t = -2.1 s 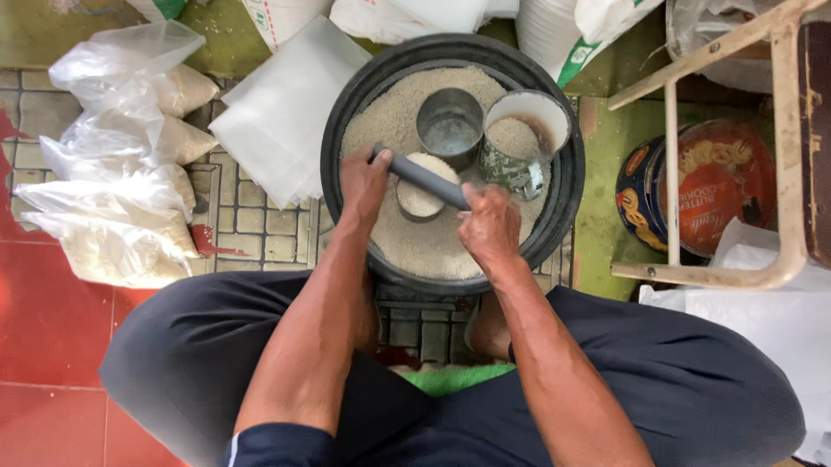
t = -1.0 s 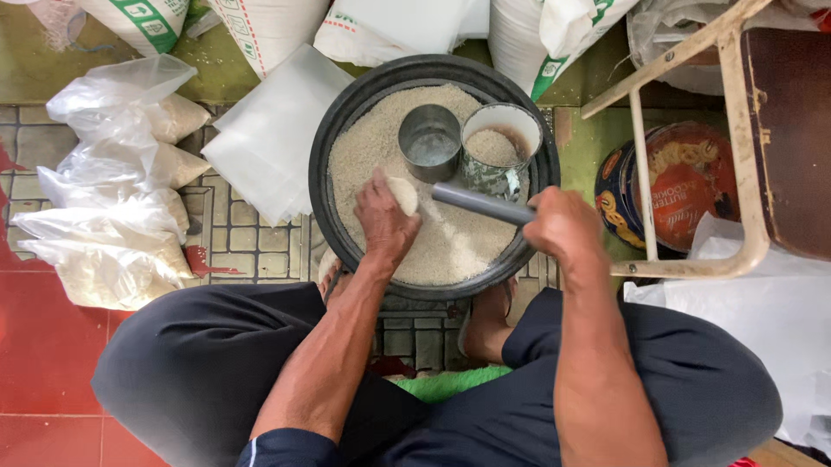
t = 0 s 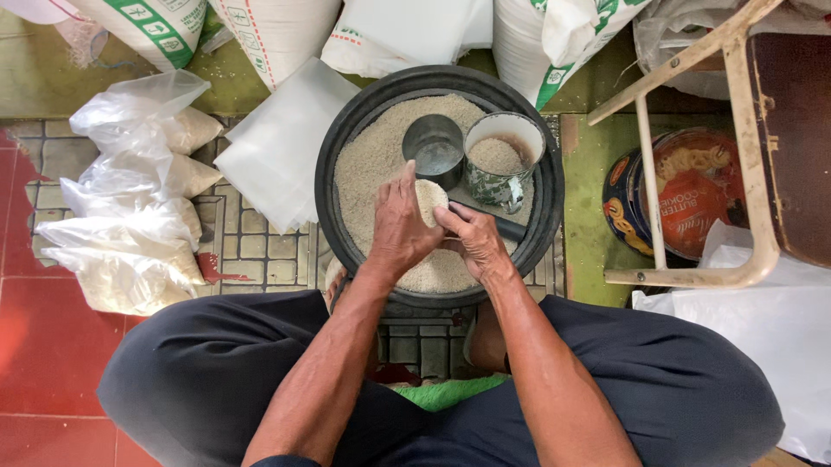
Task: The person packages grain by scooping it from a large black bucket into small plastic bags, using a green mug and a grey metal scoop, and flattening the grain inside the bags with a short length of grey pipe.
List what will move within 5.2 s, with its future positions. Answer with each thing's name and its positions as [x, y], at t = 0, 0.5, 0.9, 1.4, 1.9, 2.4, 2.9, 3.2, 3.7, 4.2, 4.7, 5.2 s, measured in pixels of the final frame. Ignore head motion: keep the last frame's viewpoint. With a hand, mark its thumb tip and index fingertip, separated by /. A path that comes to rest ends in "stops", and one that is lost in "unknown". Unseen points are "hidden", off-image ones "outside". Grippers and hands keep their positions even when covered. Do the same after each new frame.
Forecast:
narrow grey metal measuring cup: [430, 205] [437, 204] [443, 195] [469, 159] [472, 144] [469, 130] [486, 115] [480, 112] [473, 104] [463, 99] [466, 90] [475, 90]
wide grey metal measuring cup: [434, 148] [434, 146] [415, 160] [409, 176] stops
left hand: [442, 224]/[410, 163] [421, 153]/[401, 149] [397, 179]/[394, 176] [388, 187]/[380, 182] [386, 175]/[381, 180] [387, 175]/[385, 166] [385, 175]/[384, 167] [368, 167]/[369, 188] [279, 160]/[283, 174] [237, 177]/[241, 180] [233, 190]/[236, 195] [232, 189]/[235, 201]
right hand: [435, 208]/[440, 206] [449, 208]/[453, 203] [457, 195]/[463, 187] [479, 159]/[498, 155] [475, 139]/[512, 133] [479, 123]/[517, 111] [486, 105]/[528, 92] [490, 104]/[529, 87] [481, 101]/[518, 81] [464, 97]/[503, 72] [471, 87]/[512, 58] [470, 90]/[512, 60]

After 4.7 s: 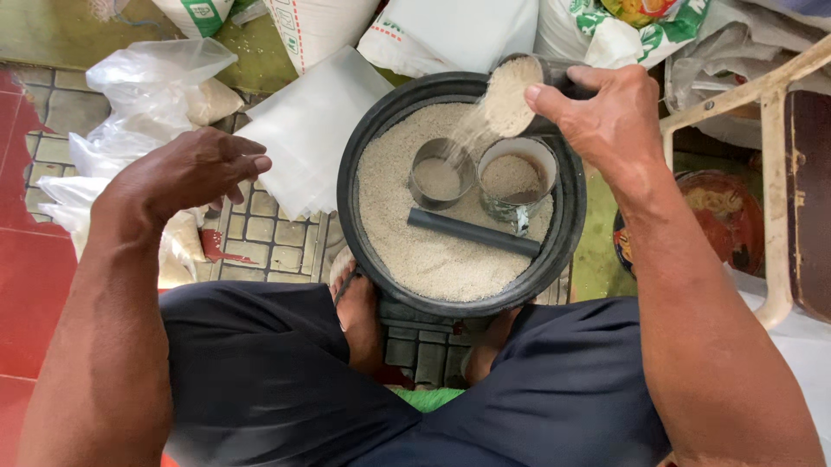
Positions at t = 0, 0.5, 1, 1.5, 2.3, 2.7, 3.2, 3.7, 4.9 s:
narrow grey metal measuring cup: [526, 95] [533, 96] [534, 96] [533, 91] [536, 82] [533, 81] [526, 74] [529, 67] [529, 62]
left hand: [268, 163]/[267, 169] [268, 162]/[265, 175] [269, 164]/[266, 180] [272, 165]/[269, 178] [269, 162]/[259, 188] stops
right hand: [531, 93]/[572, 70] [528, 95]/[571, 72] [522, 99]/[565, 71] [520, 96]/[555, 100] [516, 95]/[558, 62] [511, 94]/[549, 61] [500, 92]/[535, 74] [503, 90]/[539, 59] [496, 95]/[541, 64]

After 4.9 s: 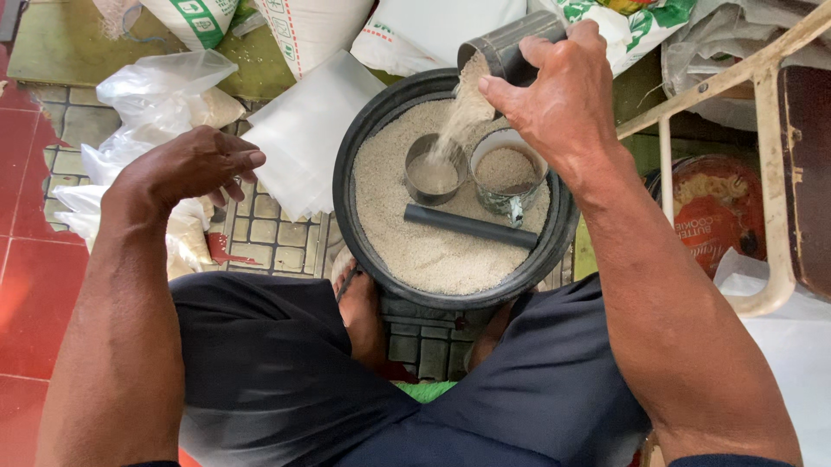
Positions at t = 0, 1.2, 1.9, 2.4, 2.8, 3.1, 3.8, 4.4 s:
narrow grey metal measuring cup: [509, 52] [502, 51] [500, 49] [501, 47] [491, 52] [495, 50] [498, 45] [486, 43]
right hand: [478, 86]/[521, 53] [469, 92]/[511, 47] [467, 93]/[510, 51] [469, 91]/[514, 48] [456, 96]/[501, 53] [461, 94]/[507, 53] [461, 92]/[510, 52] [453, 93]/[497, 48]

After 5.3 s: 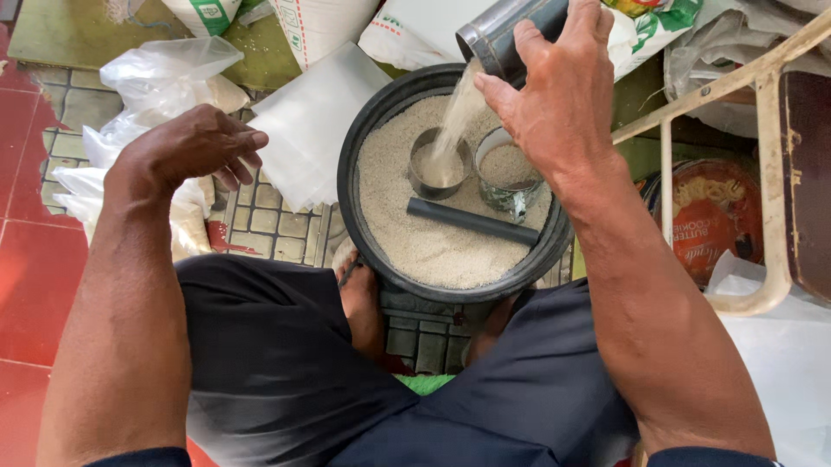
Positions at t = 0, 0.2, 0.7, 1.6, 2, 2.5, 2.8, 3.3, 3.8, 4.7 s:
narrow grey metal measuring cup: [512, 32] [514, 32] [514, 29] [498, 63] [423, 160] [407, 173] [385, 151] [376, 156] [388, 171] [389, 172]
green and white enamel mug: [509, 174] [509, 174] [509, 174] [509, 174] [509, 174] [509, 174] [509, 174] [530, 161] [552, 139] [600, 73]
left hand: [267, 141]/[259, 171] [266, 141]/[258, 171] [266, 141]/[259, 172] [290, 147]/[283, 165] [406, 158]/[388, 162] [379, 187]/[392, 189] [359, 176]/[364, 171] [356, 177]/[359, 173] [377, 188]/[374, 202] [274, 101]/[263, 145]
right hand: [474, 83]/[525, 27] [475, 83]/[528, 39] [473, 84]/[530, 34] [476, 110]/[518, 50] [419, 164]/[454, 156] [469, 227]/[475, 229] [507, 231]/[517, 235] [520, 184]/[521, 189] [536, 160]/[545, 175] [519, 125]/[540, 138]

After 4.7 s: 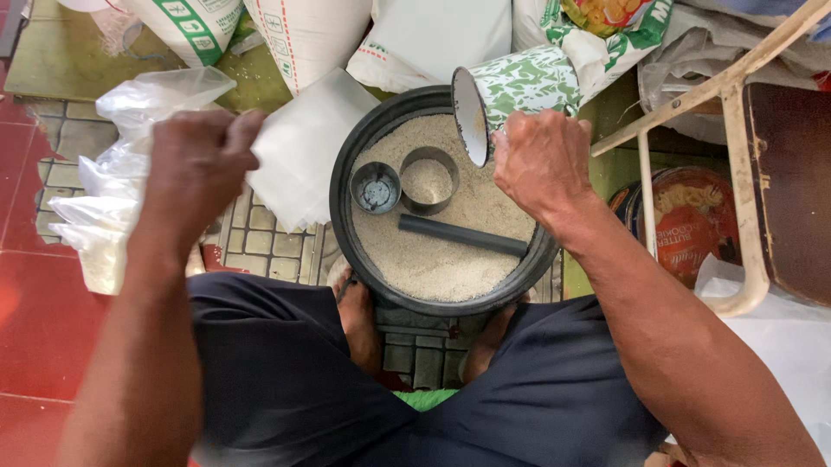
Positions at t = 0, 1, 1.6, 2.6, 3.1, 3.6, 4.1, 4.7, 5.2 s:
green and white enamel mug: [515, 101] [484, 100] [488, 95] [502, 92] [496, 95] [527, 94] [528, 101] [530, 119] [505, 126]
left hand: [261, 127]/[251, 168] [224, 144]/[228, 189] [228, 144]/[230, 189] [220, 142]/[227, 185] [217, 141]/[226, 185] [215, 143]/[225, 185] [216, 144]/[226, 186] [221, 144]/[233, 187] [229, 144]/[236, 191]
right hand: [496, 141]/[516, 152] [483, 128]/[500, 142] [487, 129]/[501, 136] [479, 133]/[495, 140] [477, 133]/[497, 138] [485, 132]/[502, 136] [469, 133]/[493, 139] [484, 133]/[498, 142] [480, 135]/[494, 147]

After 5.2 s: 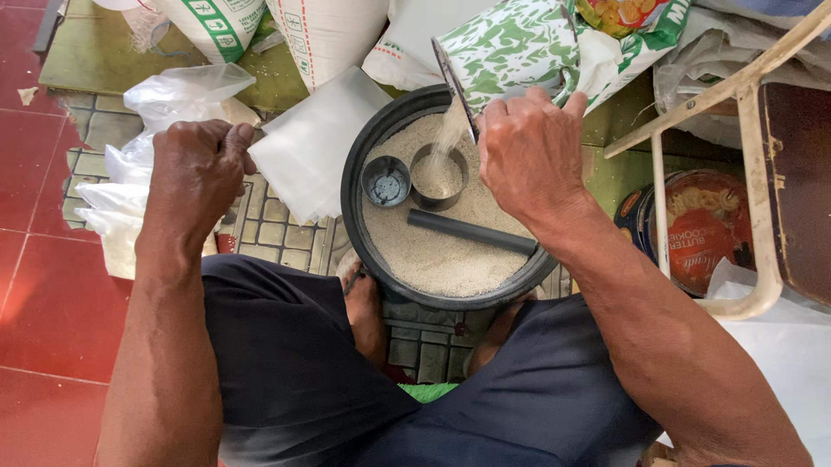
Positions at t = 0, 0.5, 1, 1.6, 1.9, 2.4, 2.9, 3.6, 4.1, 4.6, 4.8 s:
short grey pipe: [471, 231] [471, 231] [471, 231] [471, 231] [471, 231] [471, 231] [471, 231] [477, 234] [478, 235] [486, 168] [441, 83]
green and white enamel mug: [506, 58] [516, 53] [513, 56] [518, 61] [518, 61] [517, 62] [525, 65] [506, 67] [587, 38] [646, 38] [664, 36]
left hand: [248, 126]/[253, 172] [247, 127]/[252, 173] [248, 128]/[252, 175] [248, 127]/[252, 173] [248, 127]/[254, 172] [238, 131]/[248, 174] [290, 185]/[304, 180] [451, 248]/[461, 233] [468, 246]/[474, 231] [471, 199]/[470, 190] [460, 123]/[445, 100]
right hand: [491, 124]/[505, 135] [505, 125]/[510, 133] [502, 126]/[506, 135] [504, 127]/[508, 141] [509, 130]/[507, 139] [511, 143]/[509, 135] [518, 146]/[518, 149] [512, 139]/[513, 153] [549, 119]/[562, 131] [603, 93]/[619, 140] [629, 96]/[651, 151]

